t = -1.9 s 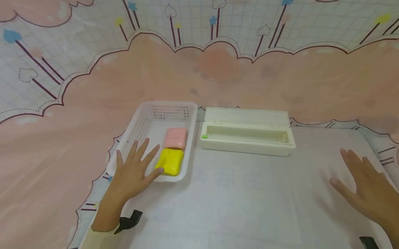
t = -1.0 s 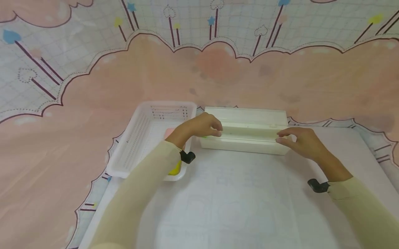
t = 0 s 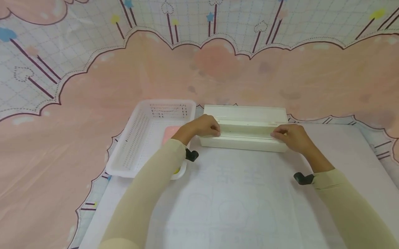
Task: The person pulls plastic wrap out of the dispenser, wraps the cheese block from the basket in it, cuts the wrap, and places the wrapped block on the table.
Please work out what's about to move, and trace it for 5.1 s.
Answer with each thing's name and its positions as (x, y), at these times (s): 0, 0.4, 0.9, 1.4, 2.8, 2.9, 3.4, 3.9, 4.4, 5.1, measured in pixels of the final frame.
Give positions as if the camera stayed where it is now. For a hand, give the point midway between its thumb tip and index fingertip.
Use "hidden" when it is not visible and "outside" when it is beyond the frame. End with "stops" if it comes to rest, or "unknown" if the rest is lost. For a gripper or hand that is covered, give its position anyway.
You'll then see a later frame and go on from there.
clear plastic wrap sheet: (246, 135) (246, 135) (246, 131) (247, 129) (251, 127) (251, 127) (252, 128) (254, 131) (258, 138) (249, 182)
left hand: (215, 135) (213, 135) (212, 129) (211, 126) (210, 120) (210, 121) (210, 121) (208, 127) (205, 144) (203, 218)
right hand: (268, 134) (269, 132) (269, 131) (274, 128) (286, 118) (286, 119) (293, 119) (308, 126) (327, 141) (296, 214)

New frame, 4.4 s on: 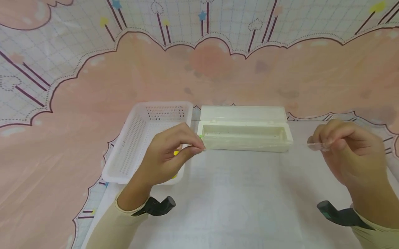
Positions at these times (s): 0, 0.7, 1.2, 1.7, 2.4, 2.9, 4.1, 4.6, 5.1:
yellow cheese block: (174, 158) (174, 158) (174, 158) (174, 158) (174, 158) (174, 158) (174, 158) (166, 166) (168, 163)
clear plastic wrap sheet: (252, 143) (246, 187) (245, 183) (246, 182) (245, 183) (241, 187) stops
left hand: (197, 151) (199, 223) (206, 225) (206, 222) (208, 210) (207, 213) (157, 152) (158, 156) (158, 153)
right hand: (324, 148) (294, 217) (280, 221) (278, 219) (272, 206) (264, 205) stops

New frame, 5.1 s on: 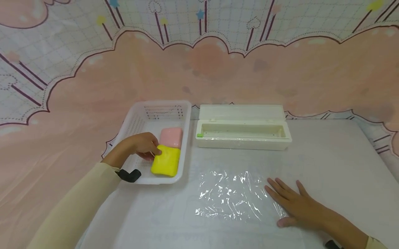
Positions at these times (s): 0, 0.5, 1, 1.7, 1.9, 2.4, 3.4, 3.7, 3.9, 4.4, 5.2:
yellow cheese block: (166, 160) (162, 152) (172, 149) (221, 168) (226, 169) (236, 175) (241, 183) stops
left hand: (157, 153) (151, 144) (157, 141) (206, 158) (212, 160) (223, 166) (228, 174) (228, 177) (227, 177) (225, 177) (199, 215)

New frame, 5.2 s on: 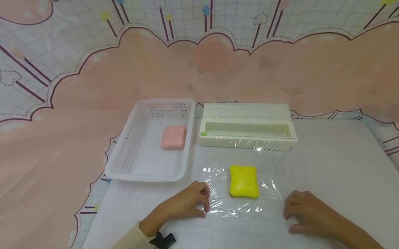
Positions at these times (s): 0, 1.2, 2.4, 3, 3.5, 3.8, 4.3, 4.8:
yellow cheese block: (244, 181) (244, 181) (244, 181) (243, 179) (242, 178) (244, 172) (245, 157) (244, 151)
clear plastic wrap sheet: (246, 183) (246, 175) (244, 173) (244, 172) (245, 171) (246, 166) (246, 155) (246, 150)
left hand: (202, 215) (201, 188) (217, 189) (231, 190) (232, 185) (232, 173) (231, 153) (232, 146)
right hand: (282, 226) (282, 200) (263, 195) (248, 195) (248, 188) (249, 175) (249, 156) (249, 147)

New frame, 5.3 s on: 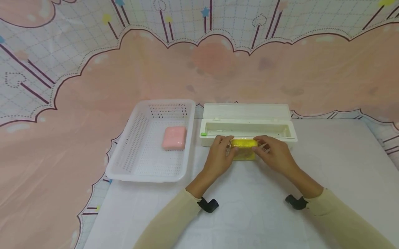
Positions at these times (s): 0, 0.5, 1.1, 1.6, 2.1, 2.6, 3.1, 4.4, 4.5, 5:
green slide cutter: (204, 134) (204, 134) (204, 134) (203, 134) (203, 135) (205, 134) (206, 134) (215, 135) (216, 135) (223, 136)
left hand: (232, 143) (220, 142) (203, 141) stops
right hand: (249, 144) (249, 137) (212, 130) (201, 133) (202, 133) (204, 133) (205, 133) (213, 133) (215, 133) (220, 133)

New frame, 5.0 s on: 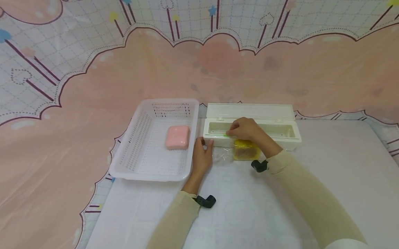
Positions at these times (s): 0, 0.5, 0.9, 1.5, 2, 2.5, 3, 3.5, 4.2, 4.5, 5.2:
green slide cutter: (226, 136) (236, 135) (243, 136) (250, 136) (252, 136) (253, 136) (259, 136) (269, 136) (280, 137) (287, 137) (291, 137)
right hand: (224, 133) (234, 134) (242, 133) (247, 134) (249, 134) (250, 134) (256, 134) (266, 134) (278, 134) (285, 134) (287, 135)

